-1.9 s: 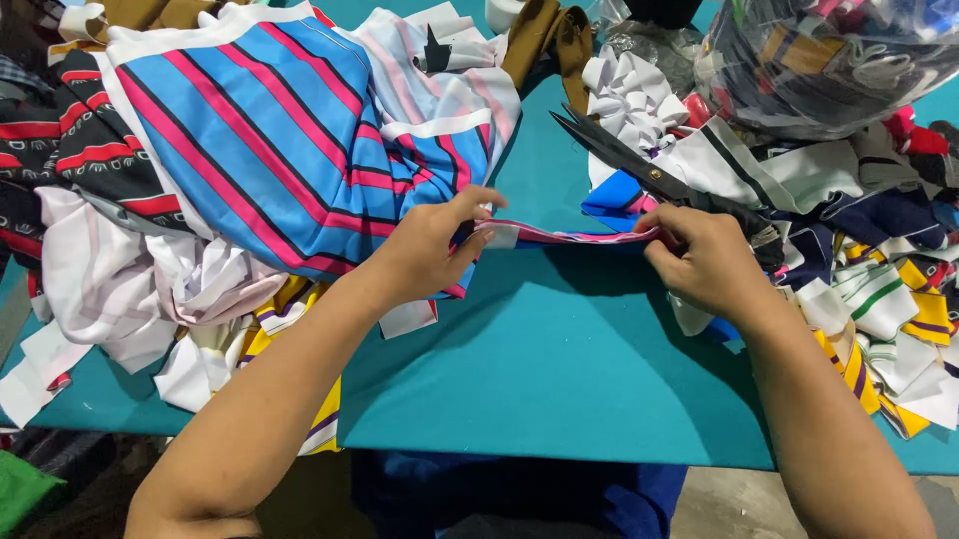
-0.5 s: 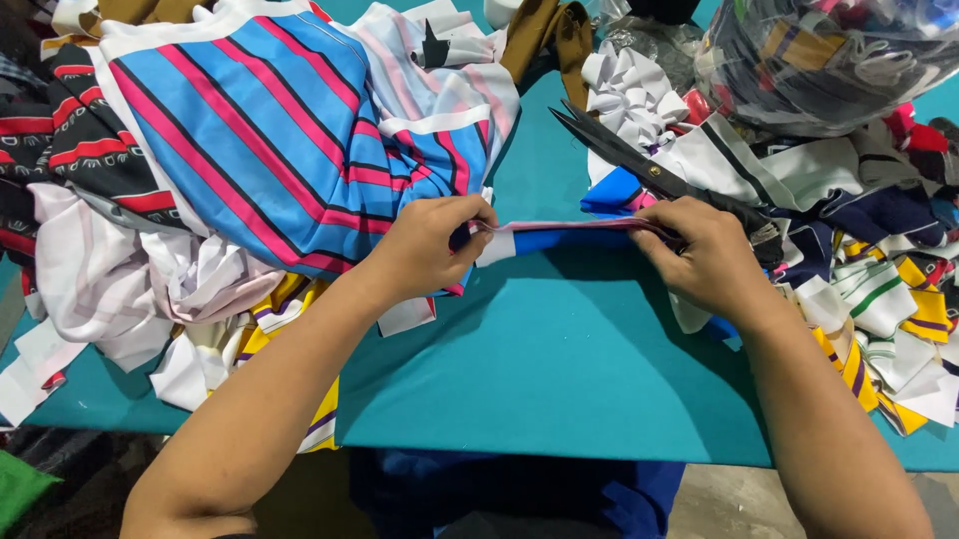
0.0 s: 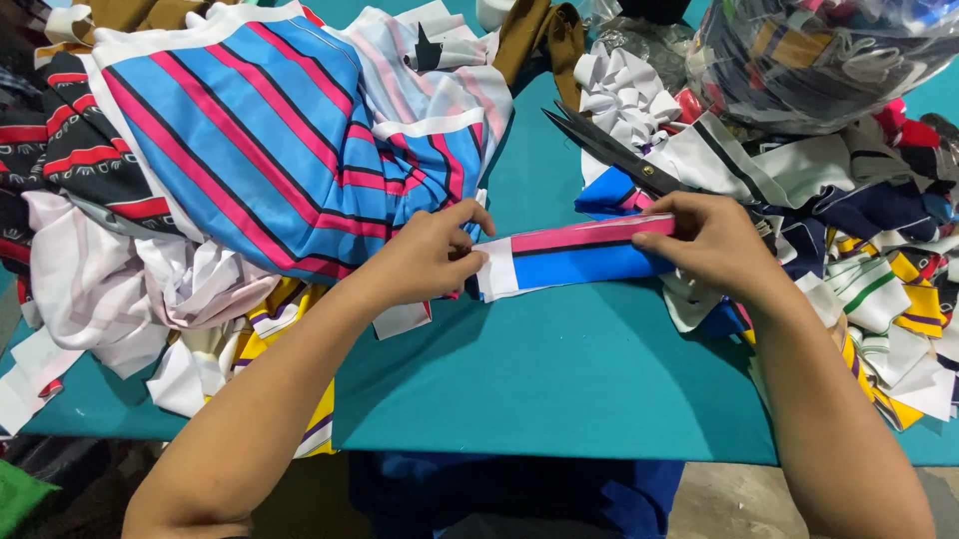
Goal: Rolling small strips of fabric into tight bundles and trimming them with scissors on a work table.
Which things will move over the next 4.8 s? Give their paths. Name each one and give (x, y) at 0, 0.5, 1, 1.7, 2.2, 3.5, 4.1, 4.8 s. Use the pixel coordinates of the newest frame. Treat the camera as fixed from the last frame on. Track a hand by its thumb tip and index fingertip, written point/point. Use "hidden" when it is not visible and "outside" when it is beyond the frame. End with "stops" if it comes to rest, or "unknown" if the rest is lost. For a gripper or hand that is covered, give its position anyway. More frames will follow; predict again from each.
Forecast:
blue and pink striped fabric strip: (577, 253) (575, 257) (591, 253) (638, 247) (639, 237) (616, 247) (611, 247) (592, 246)
left hand: (481, 256)/(495, 234) (511, 300)/(527, 257) (550, 294)/(554, 278) (649, 271)/(668, 188) (607, 265)/(631, 249) (580, 255)/(599, 241) (587, 239)/(606, 226) (603, 202)/(605, 201)
right hand: (641, 244)/(640, 224) (644, 238)/(644, 206) (645, 233)/(645, 210) (658, 229)/(653, 197) (654, 222)/(664, 192) (627, 235)/(633, 226) (623, 241)/(626, 235) (618, 217)/(616, 210)

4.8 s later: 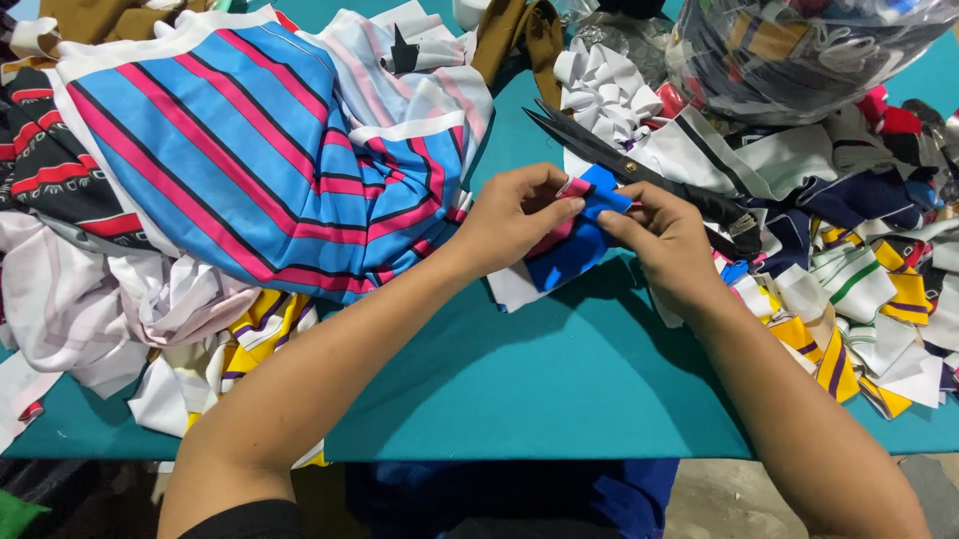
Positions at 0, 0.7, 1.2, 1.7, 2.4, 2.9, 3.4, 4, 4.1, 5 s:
blue and pink striped fabric strip: (569, 244) (604, 250) (598, 250) (608, 246) (603, 241) (600, 240) (599, 238) (581, 234) stops
left hand: (579, 199)/(581, 198) (585, 195)/(587, 161) (585, 203)/(589, 224) (574, 189)/(605, 177) (576, 195)/(587, 192) (579, 200)/(585, 203) stops
right hand: (594, 214)/(593, 207) (613, 205)/(606, 202) (604, 204)/(595, 203) (618, 198)/(600, 192) (611, 200)/(598, 187) (610, 209)/(608, 167) (604, 209)/(600, 178) (605, 232)/(598, 184) (599, 241)/(590, 185) (606, 200)/(593, 208)

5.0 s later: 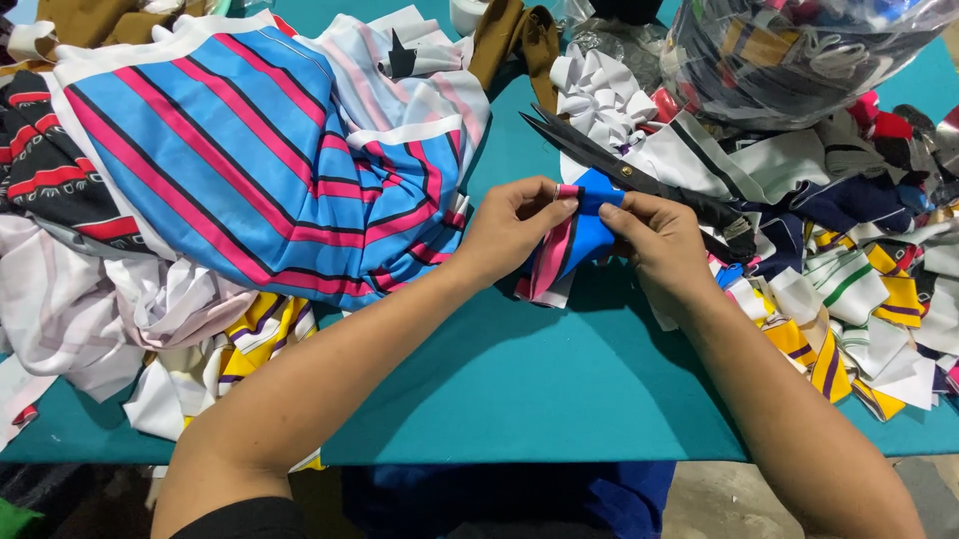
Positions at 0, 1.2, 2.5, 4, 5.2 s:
blue and pink striped fabric strip: (574, 235) (576, 239) (581, 232) (574, 227) (595, 213)
left hand: (571, 202)/(578, 210) (562, 201)/(570, 191) (573, 198)/(572, 222) (564, 199)/(571, 189) (601, 231)/(587, 196)
right hand: (603, 204)/(591, 212) (608, 219)/(589, 198) (601, 214)/(597, 203) (604, 219)/(591, 192) (607, 212)/(602, 202)

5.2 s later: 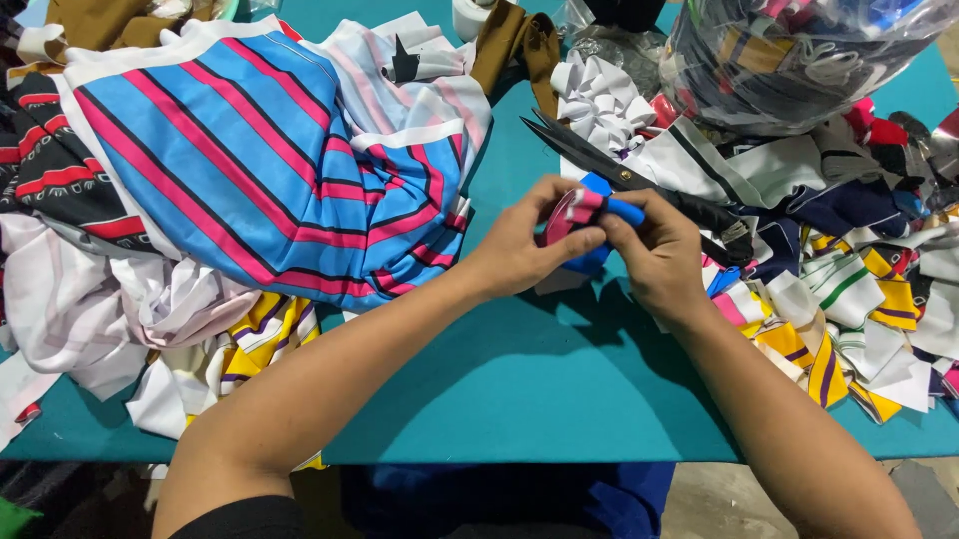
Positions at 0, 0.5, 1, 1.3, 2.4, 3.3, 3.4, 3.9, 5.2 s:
blue and pink striped fabric strip: (593, 217) (596, 227) (594, 220) (600, 219) (569, 244) (566, 235) (566, 234) (569, 235) (572, 224)
left hand: (599, 234)/(585, 201) (590, 267)/(572, 275) (576, 264)/(529, 272) (588, 229)/(584, 198) (560, 194)/(560, 229) (561, 194)/(569, 216) (566, 197)/(574, 209) (567, 212)/(575, 197) (562, 209)/(565, 183)
right hand: (604, 216)/(600, 206) (634, 185)/(627, 187) (628, 190)/(625, 186) (621, 196)/(615, 190) (594, 209)/(582, 206) (596, 209)/(583, 199) (596, 210)/(584, 198) (592, 230)/(585, 198) (581, 222)/(571, 218)

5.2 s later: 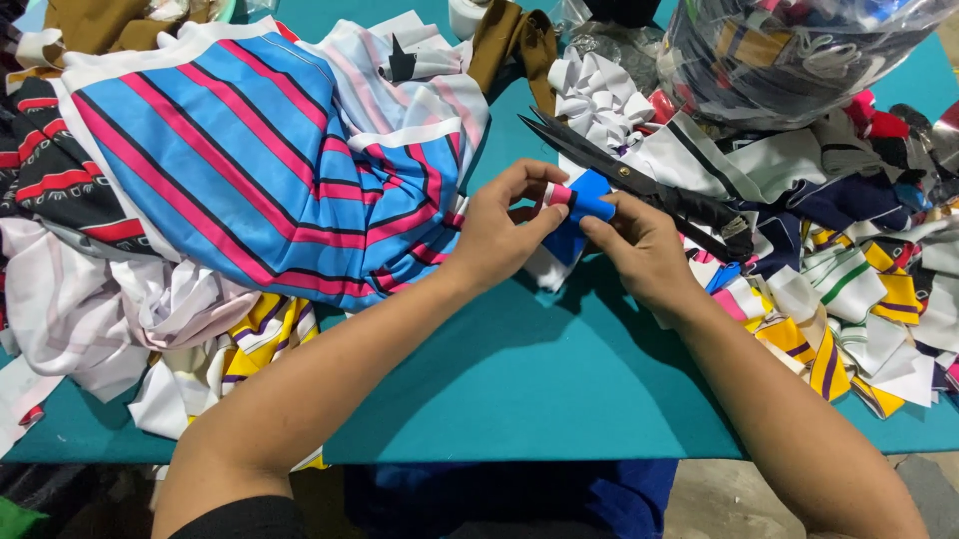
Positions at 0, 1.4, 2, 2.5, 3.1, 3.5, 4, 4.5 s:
left hand: (562, 205)/(565, 179) (562, 196)/(576, 205) (562, 195)/(584, 197) (564, 194)/(582, 197) (572, 199)/(589, 187) (560, 215)/(570, 197) (564, 207)/(563, 191) (571, 219)/(581, 203)
right hand: (582, 218)/(572, 214) (595, 220)/(588, 192) (590, 218)/(578, 197) (591, 220)/(580, 194) (597, 216)/(595, 188) (596, 219)/(585, 194) (606, 217)/(588, 179) (590, 215)/(583, 191)

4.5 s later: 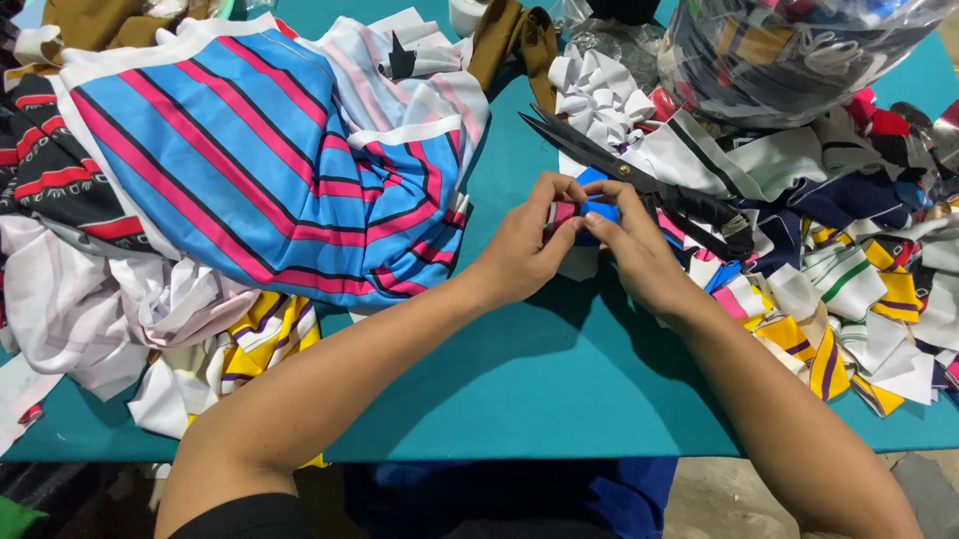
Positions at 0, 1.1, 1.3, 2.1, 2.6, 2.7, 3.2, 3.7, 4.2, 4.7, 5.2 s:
left hand: (572, 217)/(582, 201) (576, 218)/(576, 204) (583, 226)/(579, 208) (564, 218)/(573, 197) (568, 214)/(570, 197) (570, 216)/(575, 196) (571, 232)/(573, 204) (572, 209)/(575, 205) (577, 213)/(576, 192) (583, 209)/(553, 226) (590, 223)/(554, 237)
right hand: (591, 213)/(584, 190) (577, 225)/(573, 194) (586, 219)/(579, 203) (587, 224)/(577, 193) (583, 237)/(571, 201) (590, 222)/(575, 192) (580, 226)/(579, 206) (586, 225)/(577, 196) (574, 232)/(584, 203) (563, 246)/(565, 225) (575, 255)/(562, 241)

